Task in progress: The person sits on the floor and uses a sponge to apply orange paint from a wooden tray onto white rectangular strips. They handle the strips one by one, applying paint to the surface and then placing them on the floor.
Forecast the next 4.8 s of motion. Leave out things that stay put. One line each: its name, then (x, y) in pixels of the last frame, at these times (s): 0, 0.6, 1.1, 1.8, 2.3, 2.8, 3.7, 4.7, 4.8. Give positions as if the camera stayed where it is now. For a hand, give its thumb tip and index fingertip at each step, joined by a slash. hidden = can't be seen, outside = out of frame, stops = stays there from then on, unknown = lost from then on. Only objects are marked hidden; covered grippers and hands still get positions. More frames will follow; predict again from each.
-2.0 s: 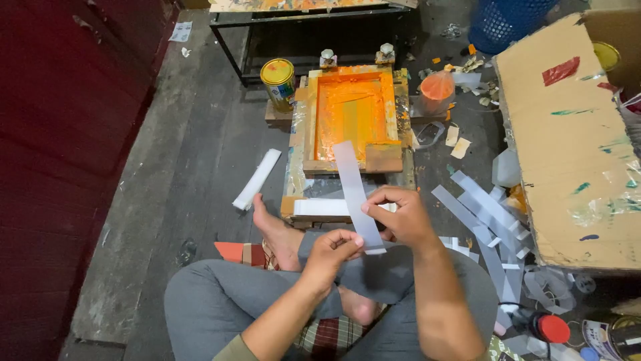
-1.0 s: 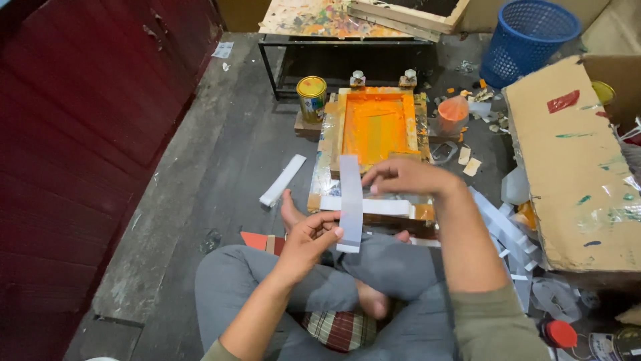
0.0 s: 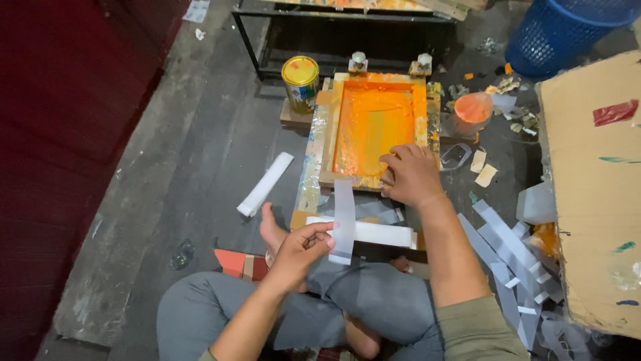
translucent white plastic strip: (345, 221) (381, 183) (374, 162) (368, 173) hidden hidden hidden hidden hidden
wooden screen frame with orange paint: (376, 130) (377, 97) (380, 95) (384, 110) (380, 135) (380, 140) (382, 133) stops
wooden block squeegee: (391, 174) (415, 110) (417, 105) (410, 137) (393, 177) (397, 175) (377, 145) stops
left hand: (333, 243)/(334, 224) (358, 214)/(364, 203) (368, 184)/(356, 171) (356, 210)/(352, 185) (330, 222)/(306, 192) (338, 219)/(309, 187) (351, 167)/(332, 141) stops
right hand: (385, 191)/(381, 162) (400, 133)/(420, 106) (404, 127)/(422, 103) (399, 160)/(409, 126) (382, 199)/(388, 148) (400, 183)/(394, 181) (380, 155)/(373, 140) (385, 146)/(374, 135) (385, 150)/(376, 138)

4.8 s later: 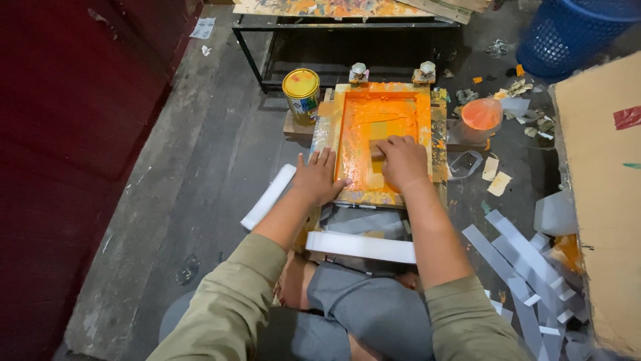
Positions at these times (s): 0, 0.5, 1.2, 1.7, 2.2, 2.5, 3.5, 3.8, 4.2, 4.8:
wooden block squeegee: (382, 149) (377, 163) (379, 154) (379, 154) (373, 173) (370, 181) (372, 160) (368, 180) (371, 169) (380, 155)
left hand: (350, 179)/(334, 153) (355, 180)/(335, 153) (359, 206)/(335, 166) (353, 210)/(336, 156) (345, 202)/(329, 166) (329, 187)/(329, 165) (349, 205)/(327, 165) (340, 193)/(323, 166) (343, 198)/(329, 165) (347, 204)/(340, 171)
right hand: (387, 160)/(378, 147) (376, 172)/(373, 158) (386, 164)/(375, 149) (384, 165)/(377, 148) (380, 182)/(368, 169) (380, 186)/(364, 176) (381, 169)/(372, 155) (373, 177)/(364, 177) (379, 175)/(383, 179) (389, 166)/(381, 149)

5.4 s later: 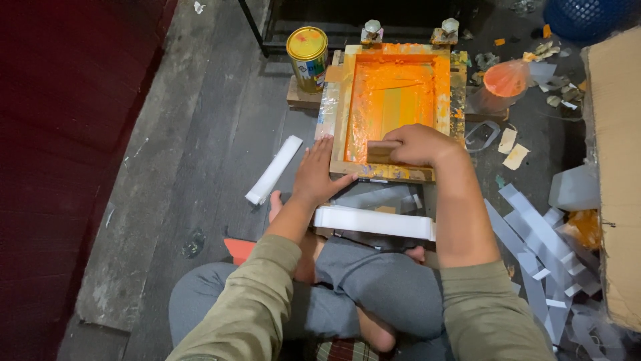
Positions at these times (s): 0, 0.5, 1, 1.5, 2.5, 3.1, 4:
wooden block squeegee: (384, 151) (389, 107) (385, 129) (382, 149) (382, 155) (389, 114) (385, 133)
left hand: (358, 177)/(332, 138) (357, 175)/(348, 141) (356, 176)/(345, 139) (358, 176)/(332, 136) (357, 178)/(337, 137) (356, 179)/(349, 146) (357, 178)/(341, 138)
right hand: (400, 156)/(381, 148) (402, 120)/(390, 101) (399, 137)/(387, 123) (402, 152)/(384, 150) (395, 163)/(377, 148) (399, 127)/(389, 106) (398, 139)/(386, 126)

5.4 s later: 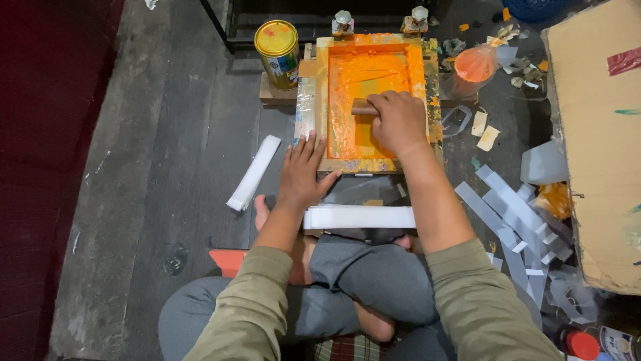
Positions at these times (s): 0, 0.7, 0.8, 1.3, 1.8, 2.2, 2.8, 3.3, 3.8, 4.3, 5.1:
translucent white plastic strip: hidden hidden hidden hidden hidden hidden (366, 154) (354, 150) (351, 208) (362, 199) (403, 228)
wooden screen frame with orange paint: (371, 102) (369, 103) (369, 102) (371, 104) (372, 105) (376, 102) (387, 87) (391, 88) (383, 105) (381, 112) (381, 112)
wooden block squeegee: (368, 106) (364, 150) (374, 150) (421, 141) (405, 146) (411, 141) (426, 107) (426, 111) (411, 136) (419, 152) (419, 152)
left hand: (341, 172)/(324, 137) (341, 173)/(322, 137) (341, 174)/(320, 136) (341, 175)/(313, 137) (340, 174)/(312, 138) (342, 177)/(311, 137) (361, 160)/(335, 168) (348, 177)/(349, 176) (310, 224)/(317, 212) (306, 234)/(309, 213) (376, 240)/(373, 237)
right hand: (378, 117)/(370, 101) (375, 158)/(361, 148) (387, 156)/(371, 142) (432, 156)/(421, 135) (391, 175)/(399, 141) (395, 166)/(400, 140) (401, 137)/(424, 111) (400, 143)/(423, 113) (396, 160)/(409, 128) (368, 219)/(393, 169) (385, 242)/(355, 201)

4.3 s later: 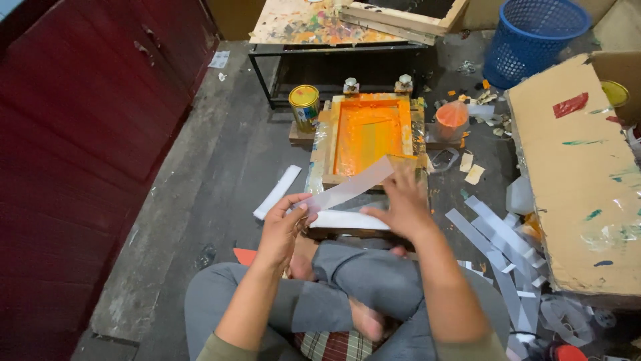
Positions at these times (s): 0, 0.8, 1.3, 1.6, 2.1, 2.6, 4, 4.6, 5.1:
translucent white plastic strip: (349, 188) (378, 210) (375, 208) (344, 202) (333, 200) (333, 205) (356, 191) stops
left hand: (306, 206)/(310, 195) (357, 218)/(356, 218) (335, 214)/(334, 214) (308, 200)/(308, 202) (295, 200)/(298, 202) (336, 203)/(336, 189) (305, 199)/(305, 194) (305, 203)/(306, 199) (297, 203)/(305, 196)
right hand: (355, 208)/(377, 176) (359, 210)/(343, 188) (370, 199)/(351, 185) (379, 195)/(359, 180) (382, 193)/(366, 186) (374, 199)/(372, 193) (396, 189)/(403, 181) (402, 191)/(404, 182) (414, 186)/(408, 186)

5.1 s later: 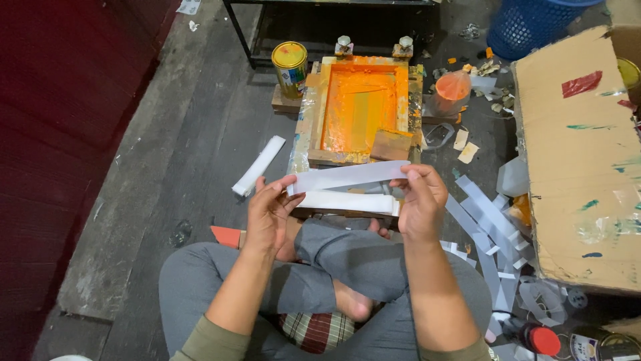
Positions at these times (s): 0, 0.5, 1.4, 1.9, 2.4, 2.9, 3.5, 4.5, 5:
translucent white plastic strip: (349, 175) (353, 175) (352, 176) (364, 191) (381, 202) (377, 199) (339, 191) (286, 179) (268, 166)
left hand: (279, 187)/(289, 179) (297, 190)/(292, 178) (295, 191)/(290, 179) (303, 200)/(298, 188) (341, 214)/(335, 200) (318, 206)/(314, 190) (285, 194)/(277, 176) (244, 178)/(243, 168) (237, 173)/(238, 162)
right hand: (412, 173)/(405, 171) (396, 173)/(415, 158) (400, 175)/(400, 159) (359, 198)/(352, 175) (335, 207)/(326, 192) (346, 200)/(337, 187) (359, 187)/(353, 176) (333, 188)/(325, 179) (303, 162)/(299, 157)

